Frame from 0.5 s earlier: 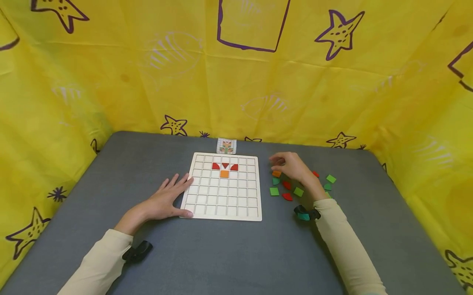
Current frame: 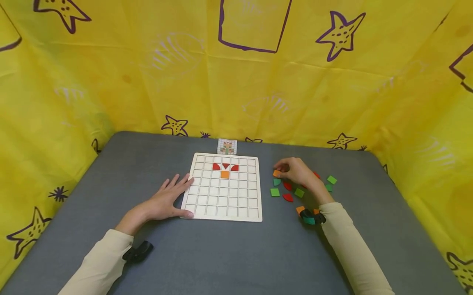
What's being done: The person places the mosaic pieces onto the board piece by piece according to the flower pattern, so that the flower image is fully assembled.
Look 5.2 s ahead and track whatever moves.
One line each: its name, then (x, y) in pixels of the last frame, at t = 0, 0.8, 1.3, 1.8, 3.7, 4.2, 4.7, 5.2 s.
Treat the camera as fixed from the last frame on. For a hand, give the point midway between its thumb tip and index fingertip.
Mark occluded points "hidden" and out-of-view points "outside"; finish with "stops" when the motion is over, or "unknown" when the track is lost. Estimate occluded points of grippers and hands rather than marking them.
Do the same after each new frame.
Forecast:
orange square tile: (277, 174) (268, 171) (259, 169) (245, 173) (234, 175) stops
right hand: (274, 173) (266, 168) (256, 166) (241, 169) (232, 172) (246, 169) (272, 168) (288, 173)

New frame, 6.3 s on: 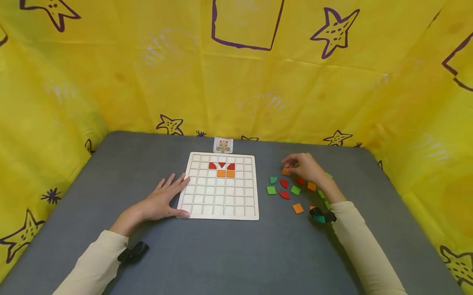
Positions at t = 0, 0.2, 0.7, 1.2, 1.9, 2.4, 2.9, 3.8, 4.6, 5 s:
orange square tile: (286, 171) (281, 170) (263, 168) (243, 167) (221, 169) (212, 171) stops
right hand: (283, 169) (277, 167) (259, 164) (239, 163) (216, 167) (206, 169) (205, 170) (206, 171) (228, 173) (249, 172)

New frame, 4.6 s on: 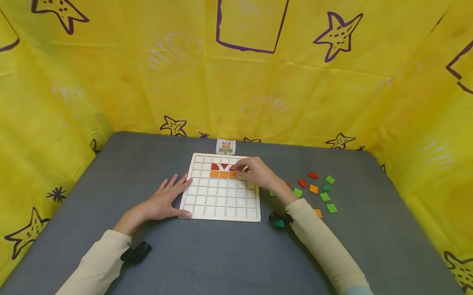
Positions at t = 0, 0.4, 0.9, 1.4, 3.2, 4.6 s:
orange square tile: (313, 188) (313, 188) (313, 188) (313, 188) (285, 180) (237, 179)
right hand: (231, 174) (251, 173) (279, 175) (305, 182) (281, 177) (233, 176)

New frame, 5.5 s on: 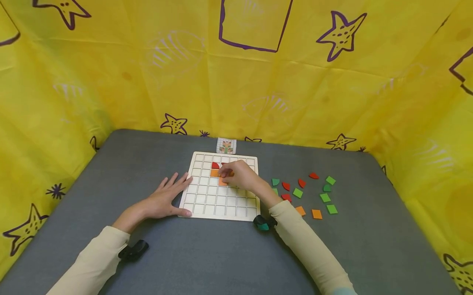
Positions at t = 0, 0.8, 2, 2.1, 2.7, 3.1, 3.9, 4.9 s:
dark green quarter-circle tile: (275, 182) (275, 182) (275, 182) (275, 182) (275, 181) (267, 179) (241, 180) (232, 183)
right hand: (217, 179) (228, 177) (275, 182) (274, 182) (272, 180) (264, 177) (237, 179) (227, 180)

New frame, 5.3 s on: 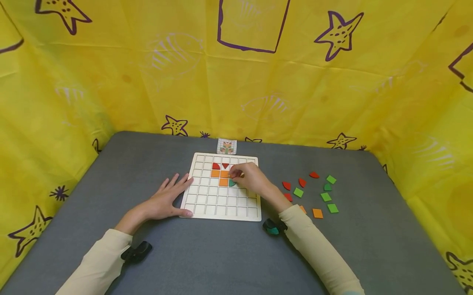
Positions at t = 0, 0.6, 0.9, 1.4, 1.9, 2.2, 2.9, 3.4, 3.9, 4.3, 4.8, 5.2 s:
dark green quarter-circle tile: (327, 187) (327, 187) (327, 187) hidden hidden hidden (328, 186) (322, 185) (311, 178) (296, 174) (280, 173) (269, 173)
right hand: (228, 179) (251, 175) (264, 175) (284, 177) (308, 180) (320, 181) (326, 185) (322, 182) (311, 176) (295, 173) (277, 171) (266, 172)

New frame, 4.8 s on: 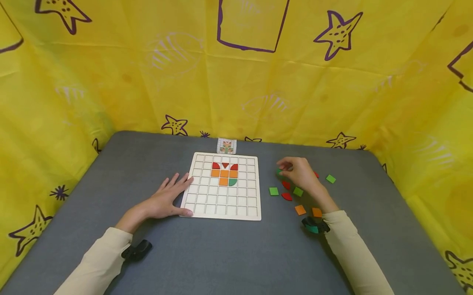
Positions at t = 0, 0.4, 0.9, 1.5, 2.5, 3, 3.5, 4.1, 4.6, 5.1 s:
dark green quarter-circle tile: (279, 173) (268, 173) (255, 174) (239, 175) (215, 179) stops
right hand: (276, 170) (265, 172) (251, 173) (234, 174) (210, 179) (208, 180) (209, 179) (218, 176) (242, 169) (259, 170)

